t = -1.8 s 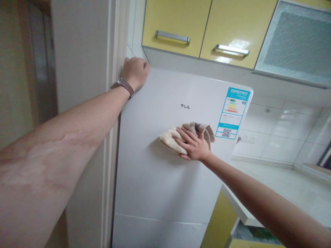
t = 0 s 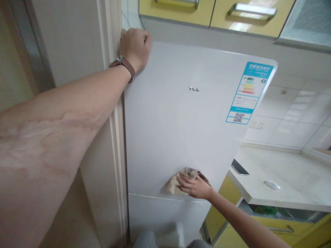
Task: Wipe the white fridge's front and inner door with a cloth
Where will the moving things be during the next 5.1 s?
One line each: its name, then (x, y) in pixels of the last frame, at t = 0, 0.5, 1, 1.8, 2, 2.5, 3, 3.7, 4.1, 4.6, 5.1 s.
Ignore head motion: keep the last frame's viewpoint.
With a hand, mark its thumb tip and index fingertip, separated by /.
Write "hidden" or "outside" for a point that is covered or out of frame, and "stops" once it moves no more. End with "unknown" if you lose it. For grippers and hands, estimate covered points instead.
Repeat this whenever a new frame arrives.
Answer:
beige and brown cloth: (186, 179) (216, 61) (196, 80) (181, 100) (180, 101) (179, 102) (177, 106) (175, 110) (174, 114) (171, 122) (167, 137)
right hand: (187, 189)/(179, 186) (194, 68)/(199, 53) (177, 93)/(178, 74) (168, 115)/(165, 98) (167, 117)/(164, 99) (166, 119)/(163, 101) (166, 122)/(161, 105) (165, 126)/(159, 111) (164, 129)/(158, 115) (162, 138)/(155, 125) (160, 151)/(153, 141)

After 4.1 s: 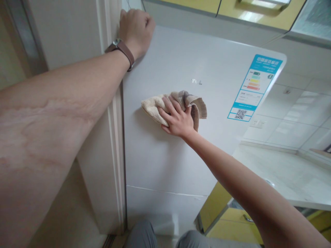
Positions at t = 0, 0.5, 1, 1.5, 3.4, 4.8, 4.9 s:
beige and brown cloth: (174, 108) (171, 117) (166, 132) (162, 144) (157, 172) (185, 184) (189, 180)
right hand: (163, 124)/(158, 109) (161, 133)/(155, 119) (159, 146)/(152, 135) (156, 158)/(151, 149) (155, 181)/(147, 179) (185, 195)/(177, 192) (190, 192)/(182, 188)

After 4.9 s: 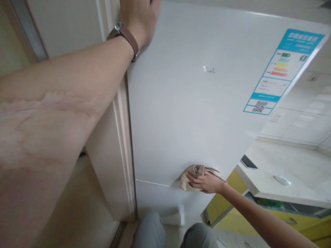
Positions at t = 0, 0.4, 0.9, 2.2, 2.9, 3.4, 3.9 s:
beige and brown cloth: (198, 176) (218, 144) (224, 72) (167, 72) (157, 81) (154, 87) (149, 98)
left hand: outside/(155, 8) outside/(158, 16) (158, 7)/(163, 22) (169, 12)/(160, 16) (173, 1)/(168, 9) outside/(162, 12) outside/(159, 15)
right hand: (199, 188)/(190, 183) (213, 158)/(203, 149) (203, 92)/(202, 72) (153, 94)/(147, 74) (145, 102)/(138, 85) (143, 107)/(135, 91) (138, 118)/(130, 104)

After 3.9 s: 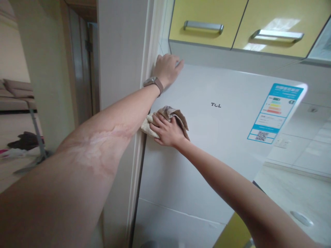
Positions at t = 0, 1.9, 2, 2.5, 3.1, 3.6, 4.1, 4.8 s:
beige and brown cloth: (165, 122) (217, 186) (229, 192) (249, 201) (220, 182) (223, 199) (193, 155) (167, 65)
left hand: (183, 59)/(179, 69) (186, 58)/(180, 69) (185, 60)/(179, 70) (185, 78)/(188, 70) (233, 171)/(224, 164) (228, 192)/(227, 179) (196, 135)/(198, 141) (189, 79)/(181, 57)
right hand: (155, 138)/(150, 125) (211, 193)/(202, 187) (223, 198)/(220, 188) (255, 195)/(252, 189) (246, 178)/(227, 173) (245, 192)/(239, 178) (255, 144)/(251, 140) (261, 75)/(252, 87)

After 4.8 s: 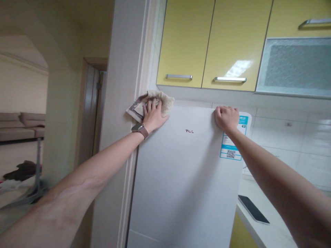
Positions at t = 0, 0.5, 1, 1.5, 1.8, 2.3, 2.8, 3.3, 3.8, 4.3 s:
beige and brown cloth: (151, 107) (149, 112) (143, 152) (138, 204) (138, 220) (149, 179) (173, 107) (175, 122) (177, 150) (174, 112)
left hand: (167, 114)/(161, 100) (163, 119)/(159, 105) (158, 163)/(155, 148) (151, 213)/(150, 199) (148, 232)/(150, 219) (162, 178)/(155, 165) (188, 117)/(188, 100) (188, 137)/(193, 120) (184, 164)/(193, 149) (186, 124)/(188, 107)
right hand: (218, 108)/(216, 115) (218, 107)/(216, 113) (218, 106)/(217, 111) (219, 106)/(219, 110) (220, 106)/(219, 109) (218, 106)/(216, 112) stops

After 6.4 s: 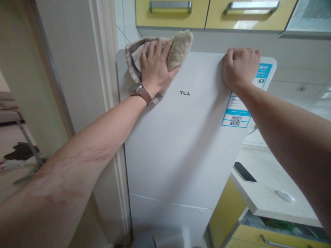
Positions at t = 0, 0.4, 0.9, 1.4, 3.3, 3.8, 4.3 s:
beige and brown cloth: (158, 60) (158, 61) (157, 61) (155, 65) (148, 103) (147, 112) (145, 121)
left hand: (178, 68)/(173, 43) (179, 69)/(176, 42) (178, 77)/(173, 43) (176, 83)/(174, 54) (166, 128)/(165, 98) (164, 138)/(164, 110) (164, 137)/(159, 117)
right hand: (231, 50)/(224, 64) (231, 49)/(223, 64) (231, 50)/(223, 65) (231, 50)/(224, 66) (233, 48)/(227, 59) (234, 40)/(229, 58) unknown

